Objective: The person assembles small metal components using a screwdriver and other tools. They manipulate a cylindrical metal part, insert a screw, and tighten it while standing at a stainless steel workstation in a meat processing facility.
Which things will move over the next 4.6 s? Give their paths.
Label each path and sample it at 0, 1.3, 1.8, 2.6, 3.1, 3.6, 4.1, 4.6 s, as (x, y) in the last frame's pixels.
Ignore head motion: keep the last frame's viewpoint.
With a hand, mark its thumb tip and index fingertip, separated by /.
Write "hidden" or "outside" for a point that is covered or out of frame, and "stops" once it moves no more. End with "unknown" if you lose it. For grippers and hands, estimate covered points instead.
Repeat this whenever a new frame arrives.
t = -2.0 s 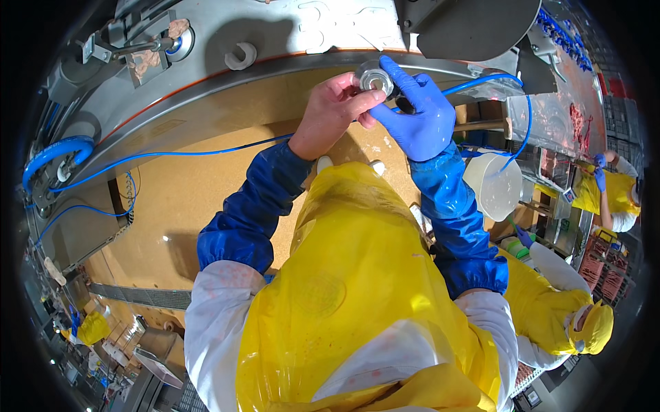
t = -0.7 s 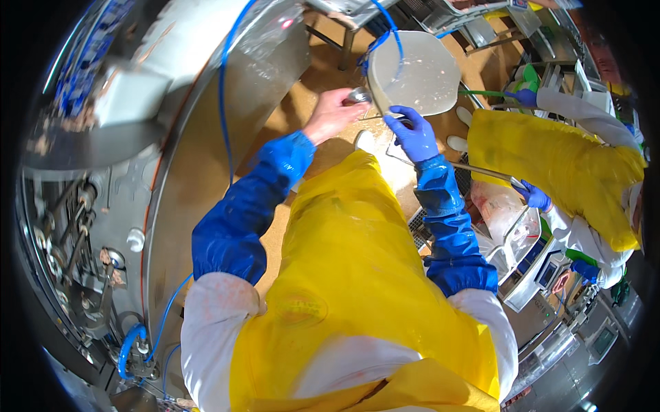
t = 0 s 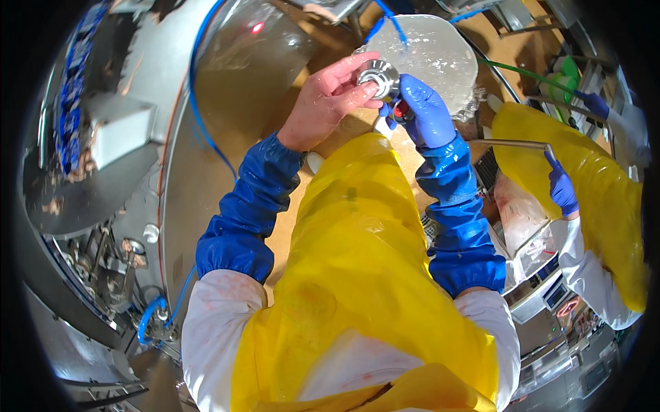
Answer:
large conical steel fitting: (377, 79) (209, 232) (213, 226) (210, 219) (210, 220) (207, 226) (273, 201) (306, 230)
small steel ring with red insert: (402, 111) (248, 239) (248, 237) (246, 231) (247, 234) (238, 242) (290, 212) (339, 246)
left hand: (375, 87)/(379, 57) (214, 249)/(202, 257) (203, 241)/(208, 234) (202, 237)/(210, 228) (205, 239)/(213, 229) (206, 235)/(215, 218) (266, 204)/(279, 201) (302, 228)/(309, 223)
right hand: (405, 81)/(386, 84) (224, 223)/(224, 214) (226, 219)/(222, 210) (225, 214)/(223, 204) (224, 214)/(223, 208) (223, 240)/(201, 218) (264, 226)/(285, 196) (300, 252)/(320, 220)

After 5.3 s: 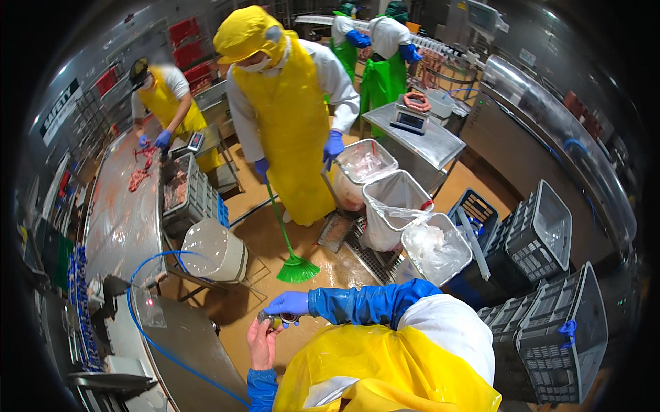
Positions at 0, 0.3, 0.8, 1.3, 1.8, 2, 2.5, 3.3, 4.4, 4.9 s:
large conical steel fitting: (270, 319) (278, 302) (265, 319) (242, 358) (253, 359) (257, 358) (261, 353) (271, 353) hidden (277, 339)
small steel ring with red insert: (289, 317) (301, 302) (282, 298) (239, 318) (233, 341) (236, 337) (238, 335) (246, 333) (257, 310) (264, 307)
left hand: (265, 321)/(267, 315) (269, 306)/(277, 301) (260, 320)/(264, 316) (245, 349)/(232, 341) (245, 345)/(240, 340) (246, 342)/(244, 336) (246, 337)/(248, 332) (252, 339)/(257, 330) (272, 318)/(263, 314) (273, 319)/(271, 309)
right hand: (264, 311)/(271, 321) (277, 289)/(280, 305) (281, 305)/(269, 295) (252, 325)/(225, 308) (243, 338)/(238, 339) (244, 331)/(242, 337) (246, 332)/(244, 333) (248, 326)/(241, 327) (257, 308)/(259, 317) (268, 314)/(259, 304)

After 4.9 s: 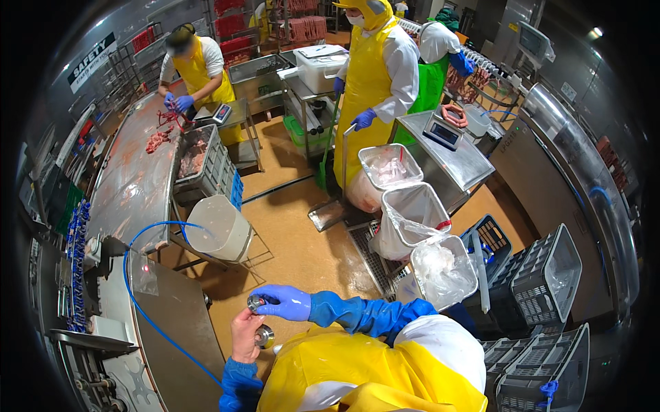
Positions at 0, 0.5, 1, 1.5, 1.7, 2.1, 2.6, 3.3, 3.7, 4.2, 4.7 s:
large conical steel fitting: (263, 336) (268, 358) (280, 406) outside outside (234, 301) (269, 228) (282, 164) (304, 135) (310, 125) (317, 159)
small steel ring with red insert: (256, 303) (255, 305) (183, 388) outside outside outside hidden hidden hidden hidden hidden
left hand: (263, 315)/(263, 305) (258, 337)/(260, 330) (272, 399)/(273, 393) outside (204, 409)/(193, 404) (216, 302)/(203, 286) (243, 230)/(246, 229) (273, 162)/(281, 163) (302, 131)/(310, 136) (307, 122)/(314, 129) (319, 154)/(318, 162)
right hand: (259, 311)/(252, 297) (256, 310)/(254, 308) (192, 390)/(180, 380) outside (179, 392)/(188, 397) (238, 294)/(234, 300) (271, 224)/(267, 230) (290, 161)/(282, 166) (300, 143)/(311, 130) (307, 128)/(315, 121) (369, 173)/(376, 181)

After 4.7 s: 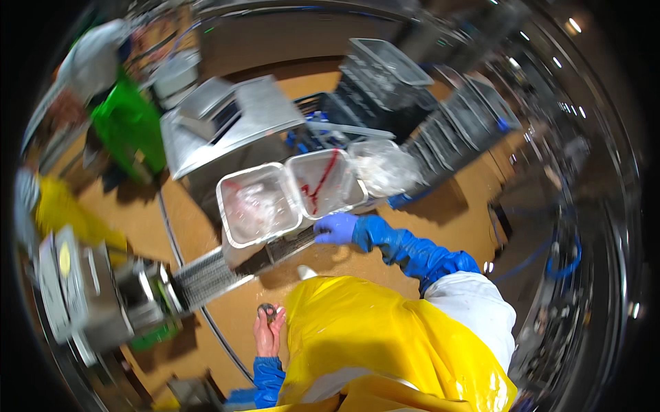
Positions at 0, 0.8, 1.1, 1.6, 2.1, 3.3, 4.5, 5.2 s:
large conical steel fitting: (267, 312) (366, 207) (378, 196) (360, 227) (323, 340) outside outside outside
loose blue rubber glove: (503, 126) (503, 135) (506, 132) (427, 120) (266, 284) (121, 324) stops
left hand: (259, 310)/(271, 311) (365, 205)/(367, 207) (379, 193)/(379, 196) (364, 223)/(362, 222) (322, 342)/(318, 333) outside outside outside
right hand: (317, 242)/(318, 234) (497, 136)/(504, 133) (504, 134)/(505, 130) (441, 120)/(440, 118) (255, 262)/(249, 261) outside outside outside

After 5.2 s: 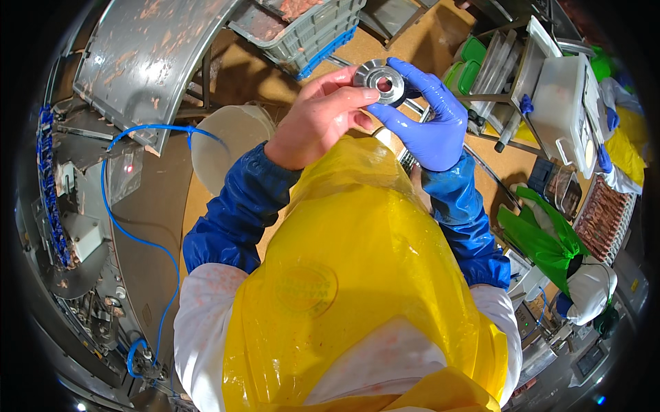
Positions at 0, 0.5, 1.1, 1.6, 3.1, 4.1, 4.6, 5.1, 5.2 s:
large conical steel fitting: (378, 84) (400, 91) (395, 108) (380, 110) (405, 103) (356, 127) (383, 95) (392, 88) (394, 91)
thin metal hand tool: hidden hidden hidden hidden hidden hidden hidden (607, 142) (576, 140)
left hand: (371, 94)/(384, 85) (400, 144)/(415, 107) (391, 119)/(383, 76) (380, 110)/(391, 97) (392, 125)/(393, 90) (361, 106)/(377, 113) (367, 58)/(398, 73) (385, 56)/(409, 69) (386, 56)/(409, 72)
right hand: (375, 107)/(392, 63) (394, 116)/(408, 71) (404, 126)/(394, 93) (399, 122)/(377, 130) (423, 114)/(394, 121) (556, 112)/(562, 112) (575, 124)/(577, 132) (595, 138)/(591, 119) (587, 144)/(582, 115)

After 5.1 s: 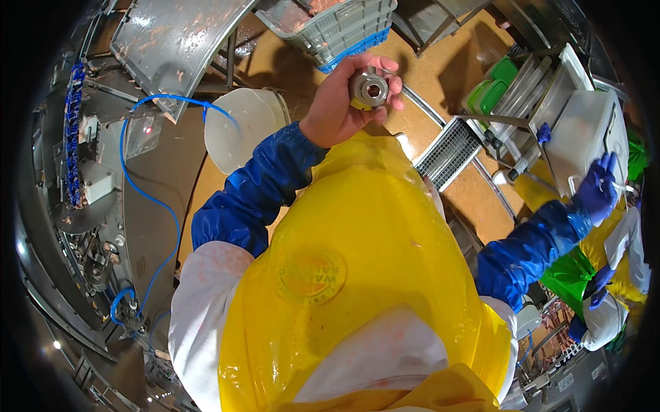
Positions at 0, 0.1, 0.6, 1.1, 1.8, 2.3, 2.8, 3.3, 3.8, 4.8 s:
large conical steel fitting: (368, 88) (368, 90) (336, 98) (346, 122) (346, 121) (358, 143) (359, 144) (352, 136) (363, 130) (364, 126)
thin metal hand tool: (622, 187) (586, 176) (446, 61) (354, 131) (369, 129) (381, 137) (376, 149) (363, 151) (368, 139) (364, 135)
left hand: (363, 56)/(389, 70) (362, 56)/(387, 72) (320, 62)/(349, 81) (330, 90)/(352, 104) (327, 95)/(349, 101) (356, 115)/(370, 131) (354, 113)/(368, 134) (348, 112)/(364, 122) (354, 107)/(365, 114) (364, 95)/(373, 108)
right hand: (610, 180)/(609, 159) (597, 182)/(596, 149) (445, 92)/(428, 74) (359, 148)/(363, 145) (374, 146)/(381, 154) (390, 152)/(402, 155) (384, 169)/(392, 164) (370, 166)/(377, 172) (366, 149)/(373, 160) (372, 139)/(371, 162)

